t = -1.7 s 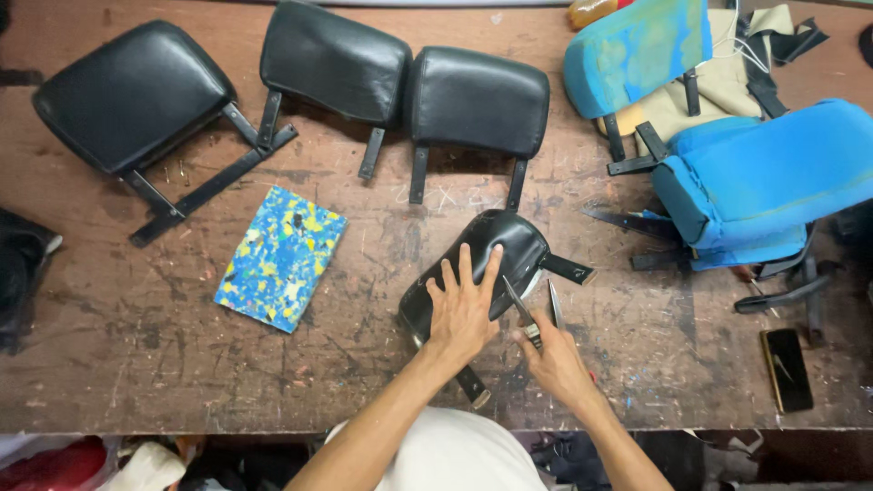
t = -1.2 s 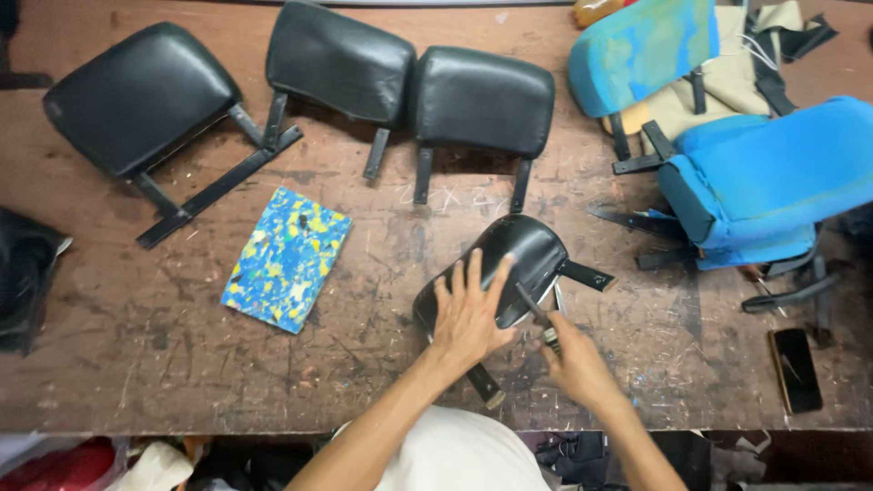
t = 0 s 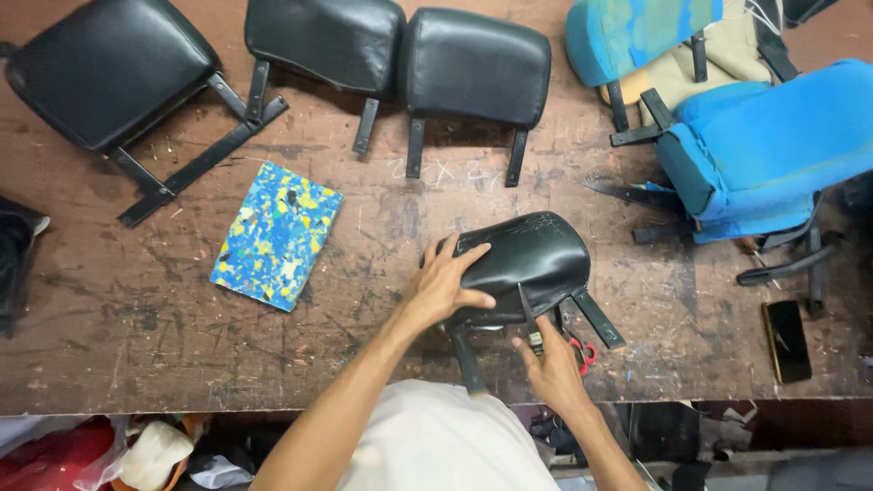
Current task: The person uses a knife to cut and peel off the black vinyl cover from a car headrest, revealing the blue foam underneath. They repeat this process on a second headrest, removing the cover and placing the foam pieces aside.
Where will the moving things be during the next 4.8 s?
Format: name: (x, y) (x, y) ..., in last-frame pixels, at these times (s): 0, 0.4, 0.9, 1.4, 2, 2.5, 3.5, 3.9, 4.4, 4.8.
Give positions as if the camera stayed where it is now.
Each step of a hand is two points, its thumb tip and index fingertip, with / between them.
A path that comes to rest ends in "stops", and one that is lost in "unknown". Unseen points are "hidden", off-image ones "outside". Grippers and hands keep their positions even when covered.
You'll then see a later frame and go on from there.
black vinyl headrest with cracked cover: (510, 270) (504, 243) (517, 269) (526, 275) (520, 302) (532, 309) (532, 311) (536, 311) stops
blue-handled needle-nose pliers: (535, 338) (493, 319) (503, 325) (511, 354) (568, 342) (582, 393) (559, 359) (567, 397) (576, 389) (560, 404)
left hand: (489, 309)/(485, 246) (475, 241)/(472, 223) (471, 259)/(467, 251) (510, 283)/(519, 258) (507, 302)/(513, 289) (514, 312)/(520, 298) (511, 334)/(531, 322) (511, 341)/(524, 320) (512, 349)/(530, 331) (509, 344)/(526, 325)
right hand: (518, 343)/(527, 318) (478, 323)/(481, 307) (481, 338)/(486, 330) (498, 368)/(509, 335) (568, 364)/(564, 324) (562, 405)/(558, 398) (526, 352)/(544, 343) (556, 398)/(567, 362) (574, 405)/(570, 365) (536, 419)/(536, 407)

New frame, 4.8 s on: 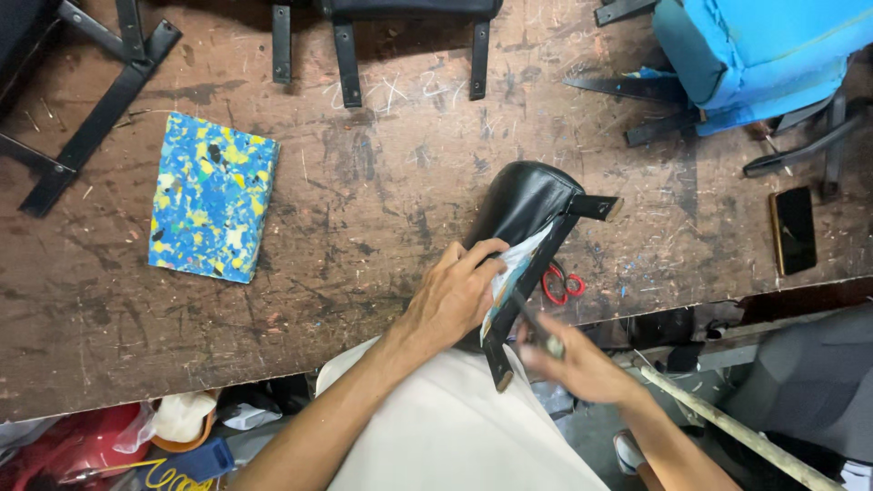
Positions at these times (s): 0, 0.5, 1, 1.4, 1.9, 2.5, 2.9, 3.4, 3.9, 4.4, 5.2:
black vinyl headrest with cracked cover: (516, 251) (516, 248) (515, 252) (517, 250) (518, 251) (516, 250) (518, 253) (516, 256) (530, 266) (529, 265) (517, 262)
blue-handled needle-nose pliers: (548, 341) (583, 332) (540, 319) (546, 359) (541, 359) (574, 301) (568, 269) (573, 291) (584, 313) (574, 308) (582, 293)
left hand: (485, 291)/(502, 267) (491, 318)/(511, 272) (477, 313)/(511, 282) (476, 313)/(513, 282) (479, 314)/(515, 283) (517, 284)/(504, 259) (510, 259)/(516, 227) (509, 246)/(506, 233) (541, 262)/(535, 252) (537, 260)/(531, 252) (514, 256)/(510, 245)
right hand: (523, 359)/(524, 346) (550, 333)/(557, 316) (497, 322)/(525, 307) (525, 365)/(529, 340) (535, 374)/(537, 342) (542, 294)/(554, 291) (535, 258)/(556, 258) (542, 287)/(562, 264) (585, 338)/(593, 291) (573, 325)/(581, 291) (578, 309)/(585, 274)

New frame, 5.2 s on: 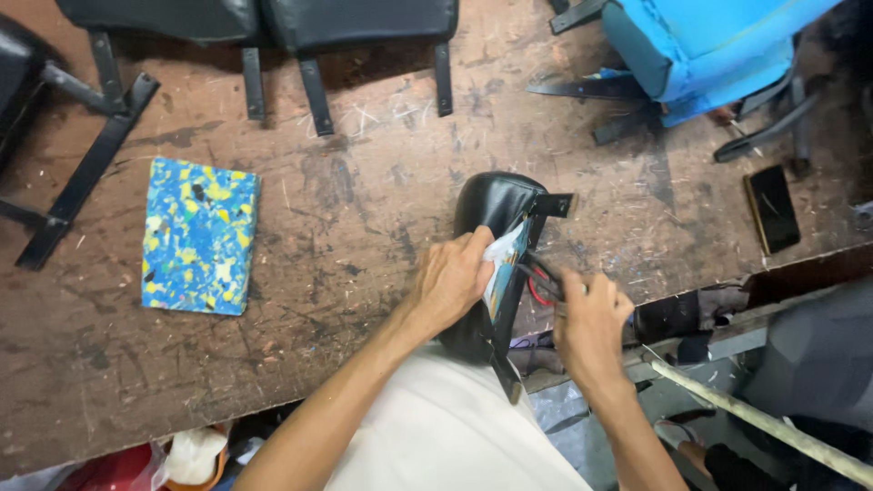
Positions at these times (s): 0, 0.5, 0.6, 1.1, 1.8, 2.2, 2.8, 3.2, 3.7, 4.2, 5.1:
black vinyl headrest with cracked cover: (492, 265) (493, 268) (493, 267) (493, 266) (490, 266) (490, 268) (485, 267) (470, 265) (485, 270) (484, 268) (477, 270)
blue-handled needle-nose pliers: (562, 289) (571, 276) (571, 272) (563, 269) (555, 274) (567, 273) (558, 297) (571, 279) (572, 262) (563, 257) (567, 276)
left hand: (488, 259)/(484, 249) (495, 261)/(490, 248) (494, 260)/(488, 247) (496, 259)/(490, 248) (492, 253)/(482, 244) (494, 255)/(483, 247) (480, 249)/(473, 245) (464, 254)/(484, 218) (495, 266)/(501, 237) (484, 254)/(490, 239) (479, 245)/(472, 236)
right hand: (561, 305)/(562, 270) (576, 293)/(568, 258) (576, 288)/(566, 255) (571, 277)/(560, 248) (566, 294)/(553, 254) (582, 286)/(568, 253) (532, 313)/(536, 314) (552, 281)/(558, 261) (578, 275)/(568, 247) (565, 267)/(558, 245) (540, 260)/(543, 252)

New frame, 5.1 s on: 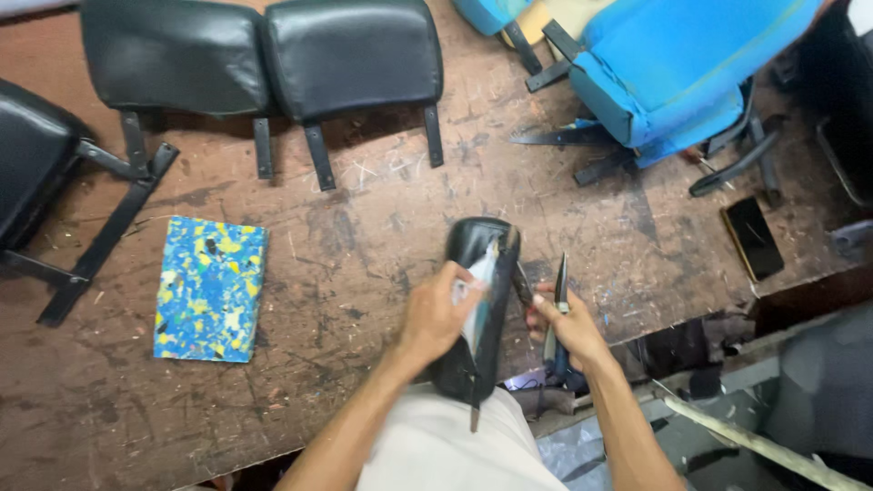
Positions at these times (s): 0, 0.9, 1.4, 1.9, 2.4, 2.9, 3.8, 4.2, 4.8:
black vinyl headrest with cracked cover: (473, 308) (477, 310) (469, 307) (456, 303) (381, 184) (403, 224) (386, 211) (392, 210) (404, 212)
blue-handled needle-nose pliers: (559, 311) (549, 296) (522, 309) (518, 304) (492, 298) (497, 307) stops
left hand: (473, 285)/(467, 277) (459, 299)/(459, 284) (479, 301)/(464, 279) (429, 240)/(432, 234) (392, 227)/(395, 216) (423, 262)/(419, 248) (405, 211)/(392, 197) (421, 212)/(419, 195) (443, 208)/(437, 202)
right hand: (534, 296)/(537, 289) (522, 289)/(532, 286) (508, 296)/(505, 292) (503, 295)/(522, 280) (484, 299)/(498, 275) (517, 258)/(530, 241) (476, 235)/(483, 235) (490, 218)/(513, 216) (491, 210)/(521, 198)

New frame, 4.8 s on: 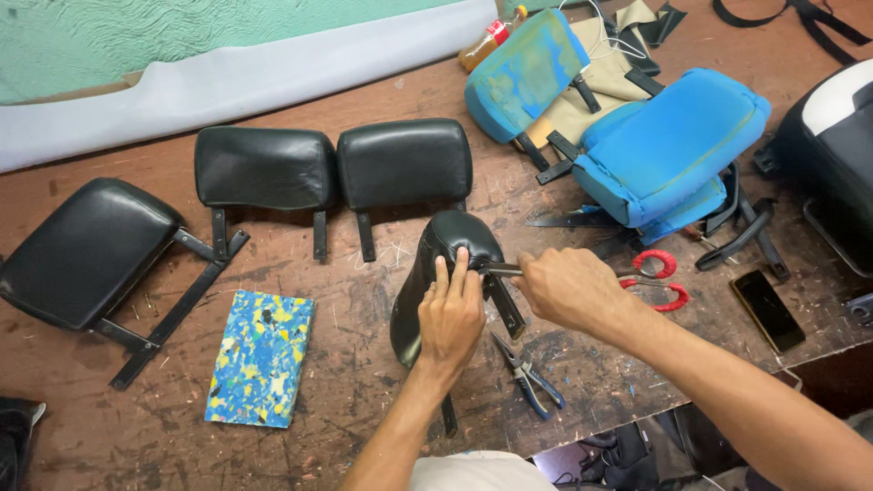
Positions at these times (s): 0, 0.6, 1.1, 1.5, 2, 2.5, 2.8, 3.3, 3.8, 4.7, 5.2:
black vinyl headrest with cracked cover: (442, 284) (444, 285) (450, 287) (447, 286) (452, 283) (454, 286) (454, 285) (457, 286) stops
red-handled scissors: (587, 277) (596, 293) (600, 305) (585, 304) (609, 305) (614, 292) (608, 294) (610, 283) (662, 292) (611, 291) (621, 298)
left hand: (474, 280)/(469, 275) (476, 282)/(473, 284) (478, 279)/(473, 266) (475, 280)/(470, 257) (475, 272)/(473, 252) (485, 272)/(481, 249) (487, 274)/(480, 249) (497, 278)/(487, 252) (499, 276)/(492, 279) (489, 282)/(482, 282) (485, 277)/(481, 284)
right hand: (515, 281)/(539, 271) (529, 282)/(550, 279) (519, 294)/(543, 291) (516, 293)/(541, 294) (533, 296)/(546, 288) (530, 286)/(551, 280) (527, 282)/(548, 274) (530, 281)/(552, 273) (569, 280)/(585, 272) (525, 281)/(549, 278) (536, 287)/(562, 281)

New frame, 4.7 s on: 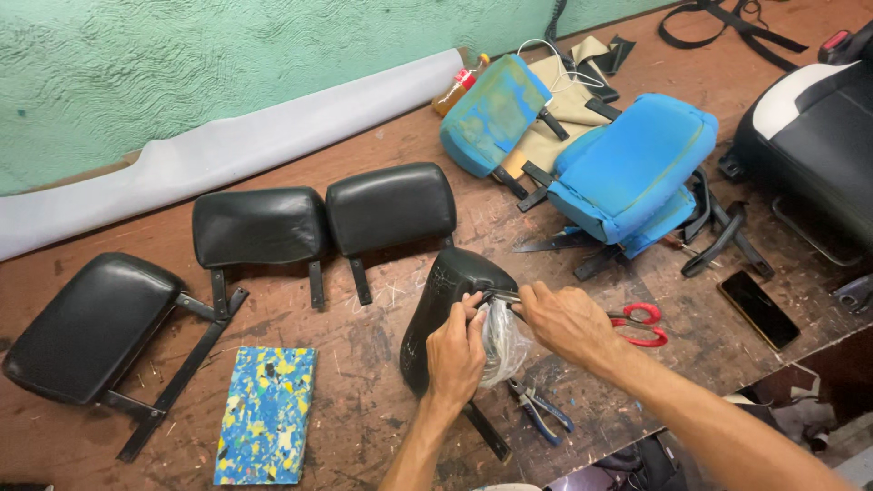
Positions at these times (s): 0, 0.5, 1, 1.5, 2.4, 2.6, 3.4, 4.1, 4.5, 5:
black vinyl headrest with cracked cover: (452, 321) (454, 321) (454, 321) (450, 322) (432, 341) (426, 346) (430, 347) (432, 348) (430, 349) (426, 353)
red-handled scissors: (584, 312) (596, 316) (593, 320) (580, 316) (570, 363) (554, 366) (535, 405) (526, 390) stops
left hand: (479, 313)/(473, 314) (476, 309)/(473, 316) (472, 307)/(469, 317) (469, 311)/(466, 319) (456, 319)/(453, 324) (491, 331)/(474, 327) (477, 368)/(485, 345) (477, 375)/(487, 363) (480, 366)/(479, 359) (459, 353)/(453, 350)
right hand: (514, 308)/(536, 303) (526, 313)/(549, 305) (524, 315)/(546, 306) (513, 312)/(535, 307) (523, 345)/(539, 340) (517, 338)/(522, 339) (500, 374)/(505, 377) (495, 353)/(498, 355) (491, 348)/(498, 351) (489, 347)/(496, 354)

